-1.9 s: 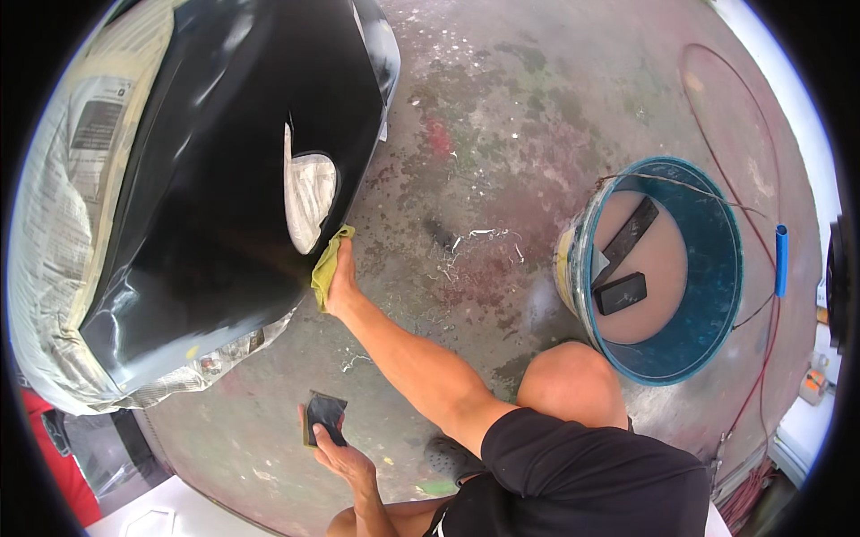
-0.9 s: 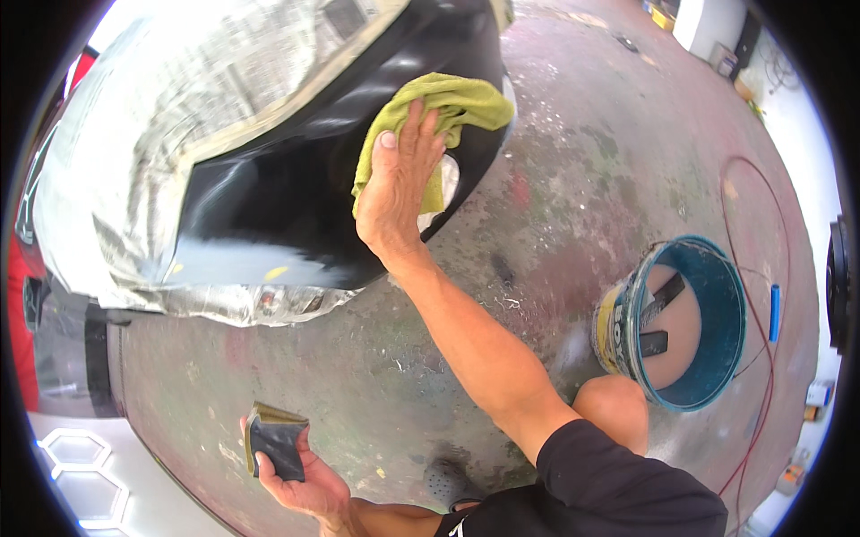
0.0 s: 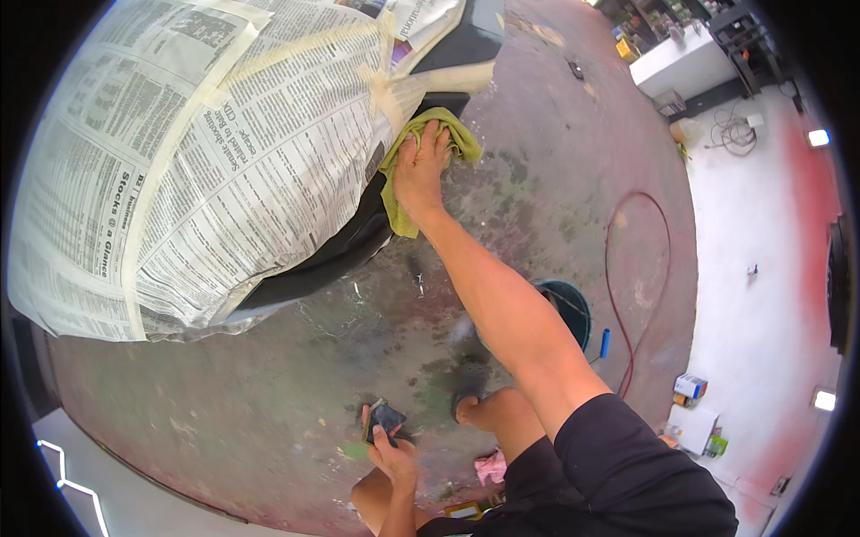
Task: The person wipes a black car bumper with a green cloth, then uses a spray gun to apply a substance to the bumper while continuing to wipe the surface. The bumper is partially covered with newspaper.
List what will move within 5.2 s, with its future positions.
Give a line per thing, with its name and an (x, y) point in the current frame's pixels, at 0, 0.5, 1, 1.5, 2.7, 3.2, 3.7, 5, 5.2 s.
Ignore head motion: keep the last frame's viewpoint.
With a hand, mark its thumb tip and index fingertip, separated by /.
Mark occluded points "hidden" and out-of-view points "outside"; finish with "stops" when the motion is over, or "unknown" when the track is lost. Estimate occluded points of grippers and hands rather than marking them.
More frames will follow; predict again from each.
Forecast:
green cloth: (427, 145) (423, 153) (330, 275) (378, 242) (449, 143) (444, 132) (434, 166) (482, 23) outside
dark sanding block with sandpaper: (384, 422) (395, 453) (297, 479) (224, 444) (428, 266) (441, 231) (486, 146) (487, 30) outside
left hand: (375, 425)/(365, 406) (385, 462)/(382, 447) (282, 486)/(274, 456) (208, 446)/(213, 416) (422, 240)/(398, 247) (439, 206)/(412, 220) (486, 111)/(442, 133) (486, 5)/(444, 29) outside
right hand: (408, 137)/(437, 121) (415, 131)/(443, 127) (341, 251)/(366, 258) (368, 222)/(395, 228) (449, 122)/(443, 128) (444, 121)/(434, 128) (437, 146)/(431, 163) (457, 20)/(464, 12) outside

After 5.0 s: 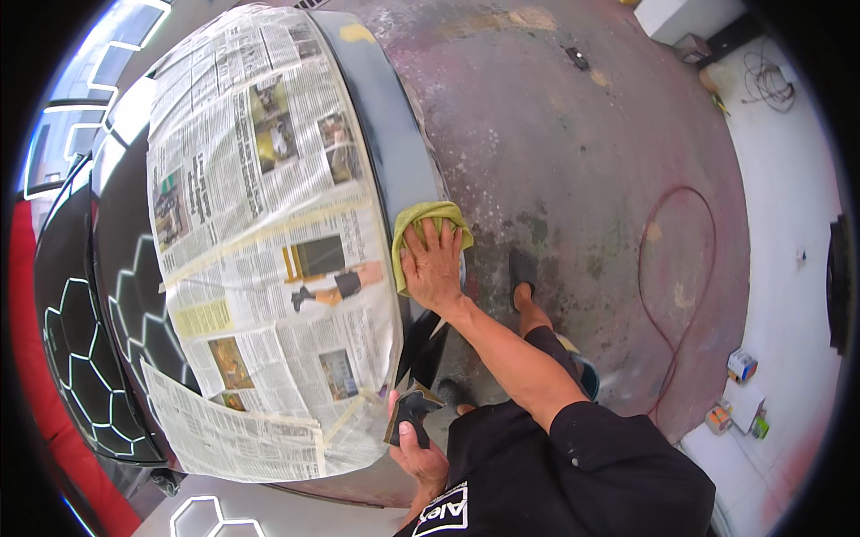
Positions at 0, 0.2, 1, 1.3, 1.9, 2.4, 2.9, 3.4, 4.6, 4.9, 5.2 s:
green cloth: (430, 228) (410, 163) (372, 64) (347, 31) (304, 15) (330, 26) (368, 91) (384, 257) (601, 345) (624, 320) (673, 271)
dark sanding block with sandpaper: (413, 412) (438, 368) (414, 184) (405, 141) (419, 67) (446, 41) (528, 119) (635, 216) (553, 399) (553, 399) hidden
left hand: (402, 425)/(393, 393) (427, 359)/(413, 325) (367, 98)/(359, 105) (355, 51)/(348, 66) outside/(352, 19) outside/(374, 4) (524, 103)/(502, 120) (656, 242)/(638, 249) (603, 362)/(582, 345) (621, 326)/(617, 322) (672, 284)/(664, 294)
right hand: (405, 251)/(408, 223) (383, 198)/(385, 169) (352, 87)/(350, 67) (334, 48)/(331, 34) (299, 20)/(289, 20) (339, 45)/(326, 40) (411, 114)/(385, 118) (430, 232)/(421, 262) (606, 348)/(600, 348) (596, 315)/(601, 300) (651, 279)/(653, 277)

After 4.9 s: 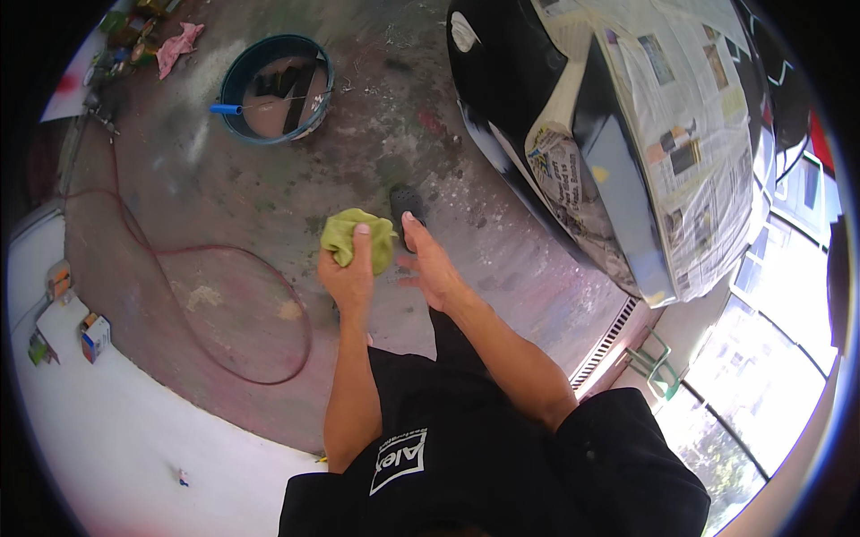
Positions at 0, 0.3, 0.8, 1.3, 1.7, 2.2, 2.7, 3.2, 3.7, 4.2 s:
green cloth: (356, 238) (354, 338) (444, 478) outside (491, 528) (489, 476) (484, 422) (500, 397) (563, 400) (608, 393)
left hand: (360, 230)/(354, 225) (354, 331)/(334, 309) (432, 468)/(446, 470) outside (518, 518)/(506, 520) (513, 454)/(503, 451) (517, 407)/(508, 406) (517, 392)/(508, 380) (566, 409)/(562, 389) (603, 397)/(598, 384)
right hand: (405, 213)/(388, 227) (373, 305)/(361, 307) (467, 447)/(453, 442) outside (486, 526)/(483, 518) (473, 451)/(468, 442) (478, 426)/(473, 419) (512, 402)/(514, 388) (584, 394)/(581, 384) (624, 389)/(619, 381)

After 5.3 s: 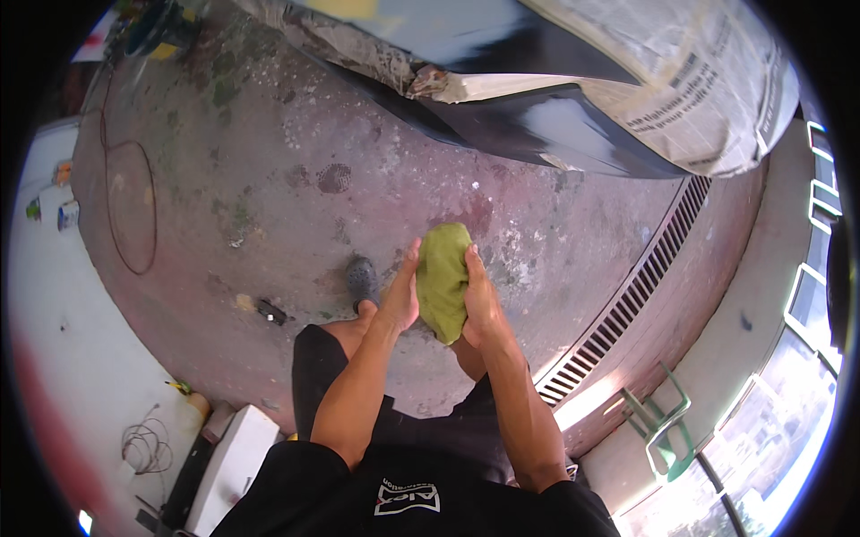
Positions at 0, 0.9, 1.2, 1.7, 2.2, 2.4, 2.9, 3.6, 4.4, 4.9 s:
green cloth: (443, 279) (473, 113) (442, 104) (347, 37) (352, 42) (350, 37) (333, 44) (360, 67) (392, 72) (388, 71)
left hand: (413, 248)/(441, 247) (490, 104)/(461, 87) (430, 89)/(416, 83) (344, 44)/(351, 32) (324, 33)/(318, 20) (338, 36)/(333, 21) (317, 32)/(326, 37) (348, 46)/(347, 38) (383, 63)/(375, 59) (380, 62)/(376, 60)
right hand: (481, 244)/(443, 256) (524, 260)/(549, 246) (541, 250)/(559, 241) (529, 240)/(545, 232) (538, 257)/(551, 251) (544, 268)/(558, 262) (536, 257)/(550, 251) (529, 254)/(542, 247) (520, 255)/(534, 245) (510, 251)/(527, 241)

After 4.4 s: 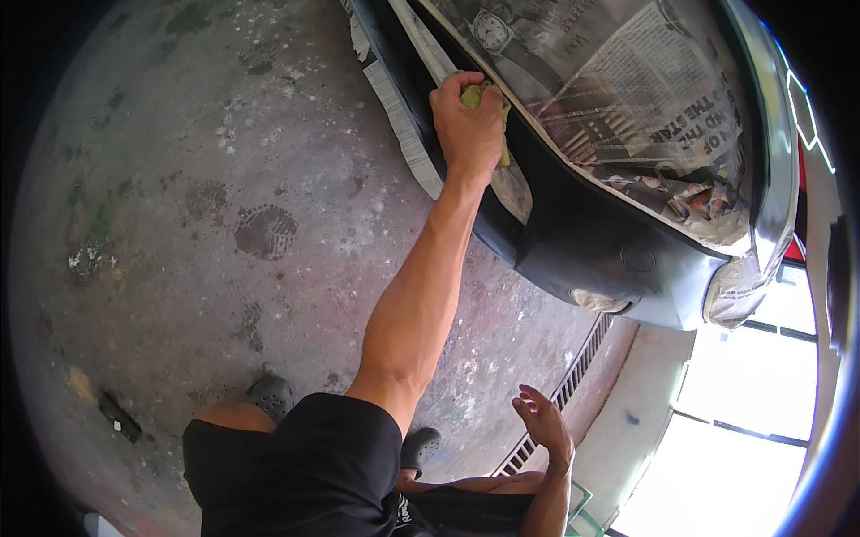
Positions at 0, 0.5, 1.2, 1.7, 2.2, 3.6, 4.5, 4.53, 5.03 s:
green cloth: (484, 107) (478, 102) (444, 57) (469, 107) (461, 97) (436, 50) (415, 27) stops
left hand: (487, 87)/(469, 76) (485, 83)/(470, 76) (462, 53)/(435, 40) (467, 66)/(465, 69) (470, 54)/(463, 58) (426, 12)/(425, 15) outside stops
right hand: (515, 400)/(522, 386) (513, 398)/(521, 382) (513, 401)/(521, 383) (514, 402)/(523, 384) (515, 405)/(525, 388) (499, 397)/(508, 384) (452, 426)/(461, 412) stops

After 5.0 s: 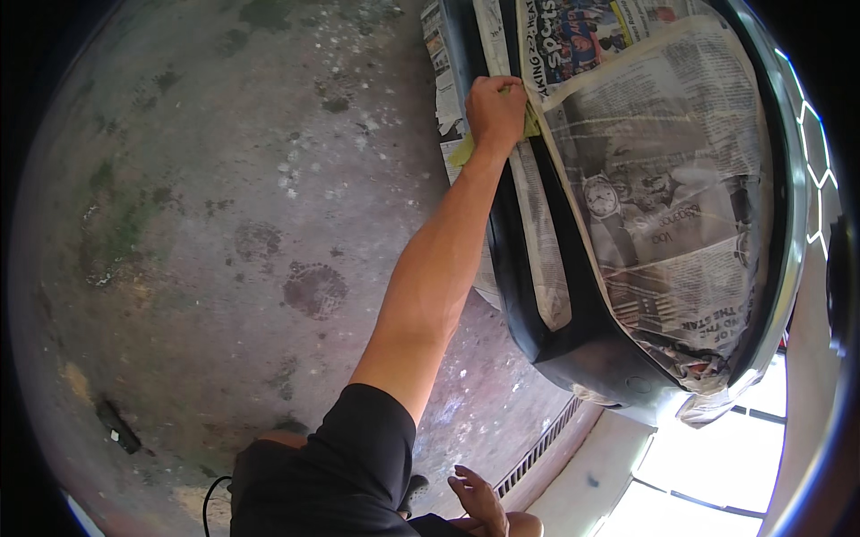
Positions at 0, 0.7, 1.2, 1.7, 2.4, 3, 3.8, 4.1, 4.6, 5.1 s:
green cloth: (517, 128) (509, 141) (517, 153) (532, 196) (591, 311) (581, 372) (457, 272) (234, 134) (245, 196) hidden
left hand: (519, 88)/(517, 85) (515, 96)/(510, 91) (531, 113)/(527, 108) (545, 157)/(540, 150) (591, 283)/(587, 270) (562, 337)/(562, 344) (376, 151)/(423, 171) (246, 82)/(299, 96) (285, 190)/(274, 180) unknown
right hand: (451, 480)/(458, 467) (445, 487)/(454, 474) (443, 490)/(452, 479) (446, 488)/(453, 476) (469, 494)/(479, 477) (606, 387)/(584, 371) (568, 288)/(565, 281) (230, 75)/(327, 19) (317, 133)/(225, 153) unknown

